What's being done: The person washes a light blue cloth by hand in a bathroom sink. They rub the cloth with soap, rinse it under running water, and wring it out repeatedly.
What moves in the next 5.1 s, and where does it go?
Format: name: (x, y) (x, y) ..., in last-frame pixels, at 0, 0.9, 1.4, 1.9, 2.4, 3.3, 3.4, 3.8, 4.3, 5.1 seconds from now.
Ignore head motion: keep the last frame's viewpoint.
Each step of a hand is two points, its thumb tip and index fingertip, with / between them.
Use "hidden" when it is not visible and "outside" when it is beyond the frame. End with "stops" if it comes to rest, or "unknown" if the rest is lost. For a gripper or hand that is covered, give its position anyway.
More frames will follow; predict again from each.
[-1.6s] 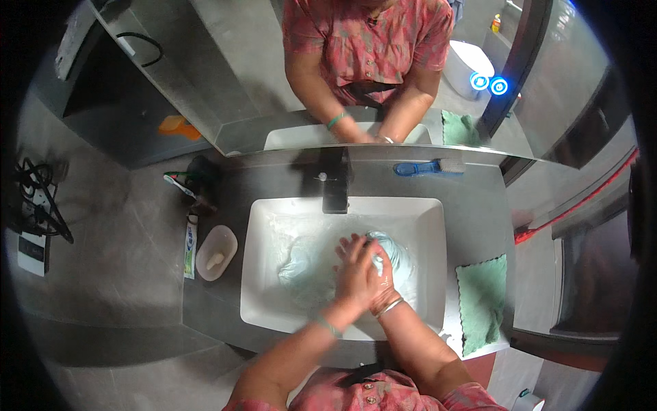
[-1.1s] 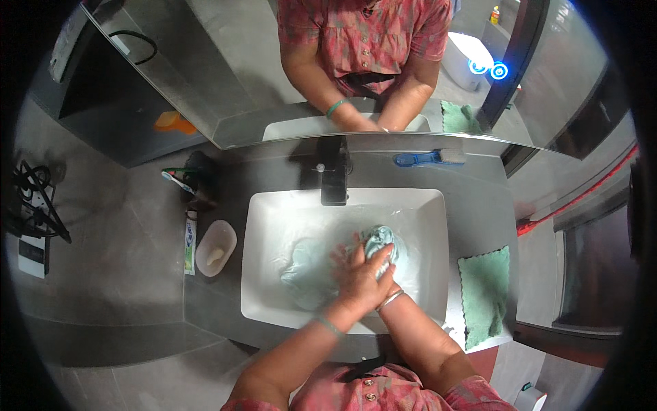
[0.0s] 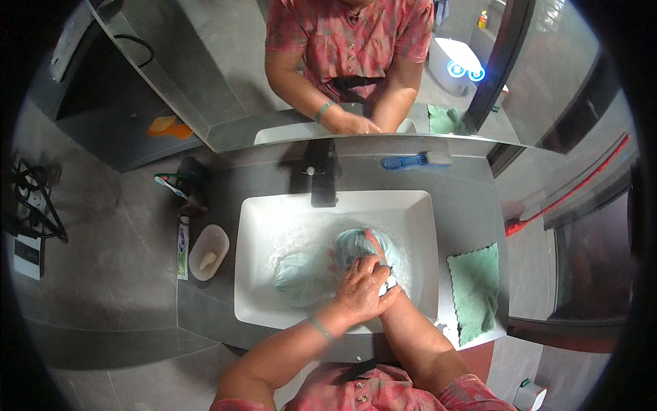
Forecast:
light blue cloth: (361, 252) (368, 246) (330, 270) (341, 261) (342, 254) (381, 258) (371, 261) (346, 269) (343, 261) (360, 249)
left hand: (392, 284)/(382, 273) (371, 259)/(365, 250) (305, 250)/(290, 234) (330, 265)/(326, 248) (329, 259)/(331, 239) (325, 274)/(324, 266) (313, 264)/(313, 259) (275, 248)/(277, 239) (258, 233)/(262, 227) (289, 259)/(286, 256)
right hand: (373, 231)/(344, 238) (372, 238)/(343, 238) (346, 270)/(353, 265) (362, 269)/(362, 253) (347, 263)/(354, 256) (417, 247)/(416, 231) (415, 243)/(414, 235) (405, 247)/(401, 254) (406, 267)/(410, 270) (373, 274)/(378, 267)

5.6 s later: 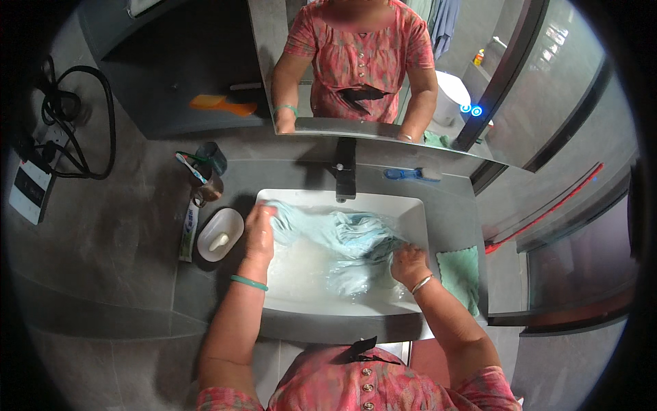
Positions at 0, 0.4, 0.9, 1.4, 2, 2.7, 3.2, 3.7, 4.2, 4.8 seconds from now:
light blue cloth: (347, 241) (365, 243) (370, 243) (370, 241) (373, 238) (370, 238) (364, 246) stops
left hand: (270, 209)/(276, 206) (303, 257)/(304, 251) (351, 241)/(339, 243) (352, 250)/(351, 228) (359, 258)/(359, 237) (368, 257)/(365, 238) (320, 232)/(320, 239) (338, 254)/(332, 253) (365, 252)/(354, 227) (362, 250)/(357, 247)
right hand: (396, 258)/(398, 257) (334, 258)/(329, 275) (350, 241)/(333, 239) (358, 249)/(337, 242) (367, 241)/(349, 236) (373, 243)/(341, 236) (344, 255)/(323, 269) (359, 242)/(327, 271) (364, 242)/(336, 235) (366, 239)/(340, 240)

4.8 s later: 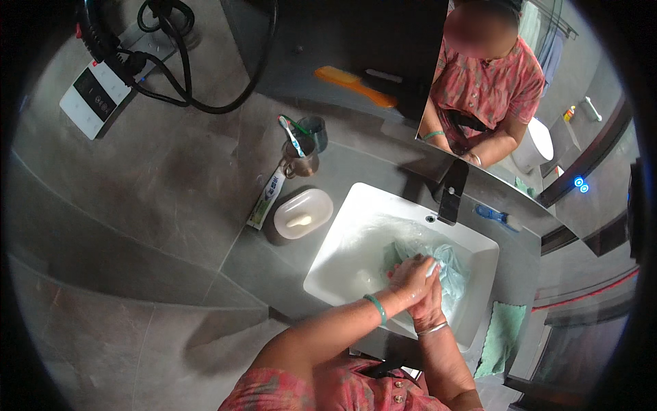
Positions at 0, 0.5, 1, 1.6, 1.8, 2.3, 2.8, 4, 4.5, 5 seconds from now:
light blue cloth: (438, 269) (442, 283) (452, 278) (443, 283) (427, 280) (434, 282) (437, 275) (432, 285) (407, 279) (412, 282)
left hand: (433, 274)/(427, 270) (448, 309)/(446, 293) (453, 282)/(449, 249) (432, 258)/(426, 263) (398, 256)/(385, 247) (405, 281)/(408, 267) (437, 272)/(426, 261) (425, 260)/(420, 258) (394, 238)/(398, 245) (405, 236)/(400, 237)
right hand: (438, 265)/(414, 258) (444, 271)/(414, 256) (444, 270)/(429, 255) (435, 268)/(413, 261) (399, 278)/(390, 279) (430, 268)/(400, 274) (433, 266)/(422, 260) (428, 261)/(409, 253) (413, 275)/(413, 261) (434, 281)/(438, 268)

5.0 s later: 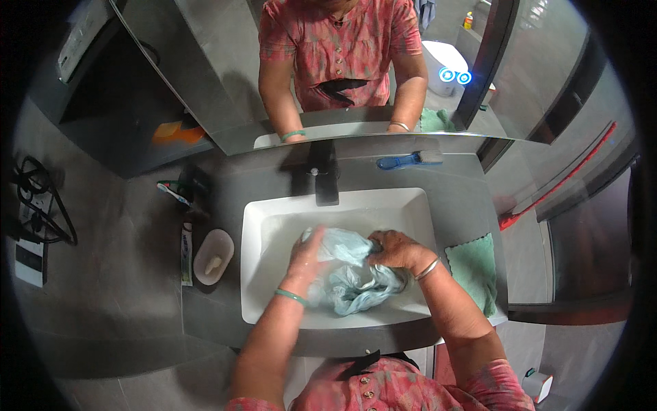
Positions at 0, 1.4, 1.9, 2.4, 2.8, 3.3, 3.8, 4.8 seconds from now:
light blue cloth: (349, 267) (380, 258) (393, 257) (379, 267) (357, 267) (380, 255) (384, 257) (347, 278)
left hand: (318, 228)/(321, 229) (371, 250)/(370, 226) (390, 263)/(382, 239) (356, 238)/(352, 240) (341, 254)/(332, 241) (380, 243)/(370, 227) (390, 261)/(388, 237) (329, 288)/(313, 260)
right hand: (368, 258)/(370, 241) (372, 243)/(350, 245) (386, 241)/(364, 238) (361, 245)/(334, 255) (375, 237)/(352, 250) (382, 238)/(361, 233) (381, 244)/(357, 238) (350, 260)/(366, 244)

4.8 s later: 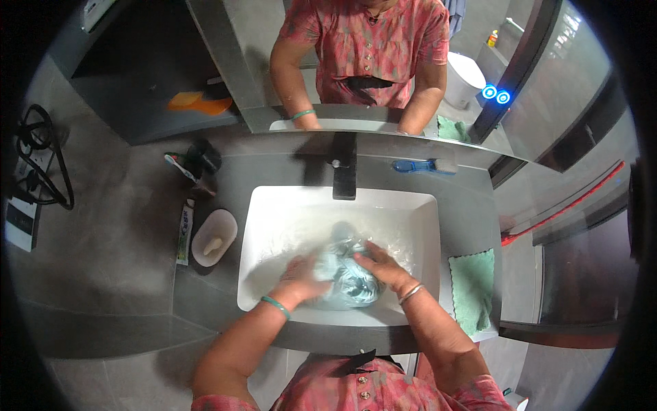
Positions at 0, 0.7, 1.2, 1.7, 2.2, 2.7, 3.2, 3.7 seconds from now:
light blue cloth: (347, 275) (363, 296) (358, 294) (353, 285) (352, 284) (353, 287) (347, 294) (363, 276)
oval soap dish with soap: (215, 237) (215, 237) (215, 237) (215, 237) (193, 269) stops
left hand: (327, 283)/(314, 253) (333, 250)/(337, 234) (340, 251)/(342, 233) (284, 233)/(284, 216) (226, 238)/(220, 227) (300, 211)/(296, 196) (325, 256)/(315, 249) (357, 264)/(358, 260)
right hand: (353, 258)/(369, 244) (347, 291)/(343, 278) (346, 289)/(345, 273) (354, 282)/(354, 268) (355, 279)/(354, 265) (352, 279)/(351, 263) (348, 317)/(348, 278) (369, 261)/(365, 262)

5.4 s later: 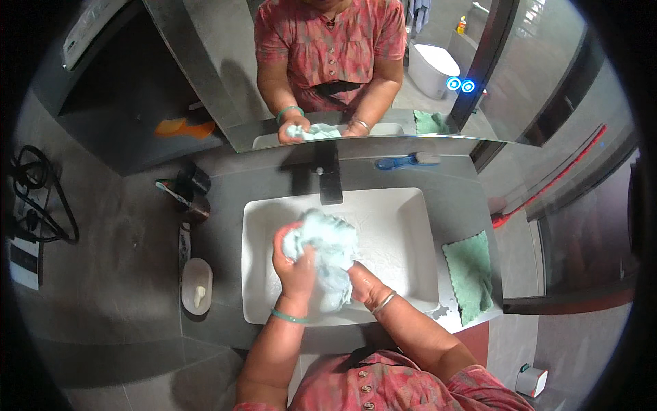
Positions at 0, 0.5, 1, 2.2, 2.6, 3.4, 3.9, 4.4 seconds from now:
light blue cloth: (326, 253) (350, 257) (353, 258) (330, 260) (336, 263) (331, 264) (328, 274) (331, 267)
left hand: (309, 244)/(298, 227) (363, 294)/(364, 283) (317, 243)/(314, 230) (310, 236)/(318, 232) (328, 244)/(329, 233) (320, 247)/(313, 236) (300, 254)/(303, 229) (327, 246)/(323, 246)
right hand: (336, 254)/(320, 256) (354, 253)/(341, 255) (354, 248)/(342, 250) (381, 222)/(362, 232) (352, 269)/(328, 266) (326, 291)/(346, 238) (328, 278)/(318, 280) (319, 285)/(317, 272)

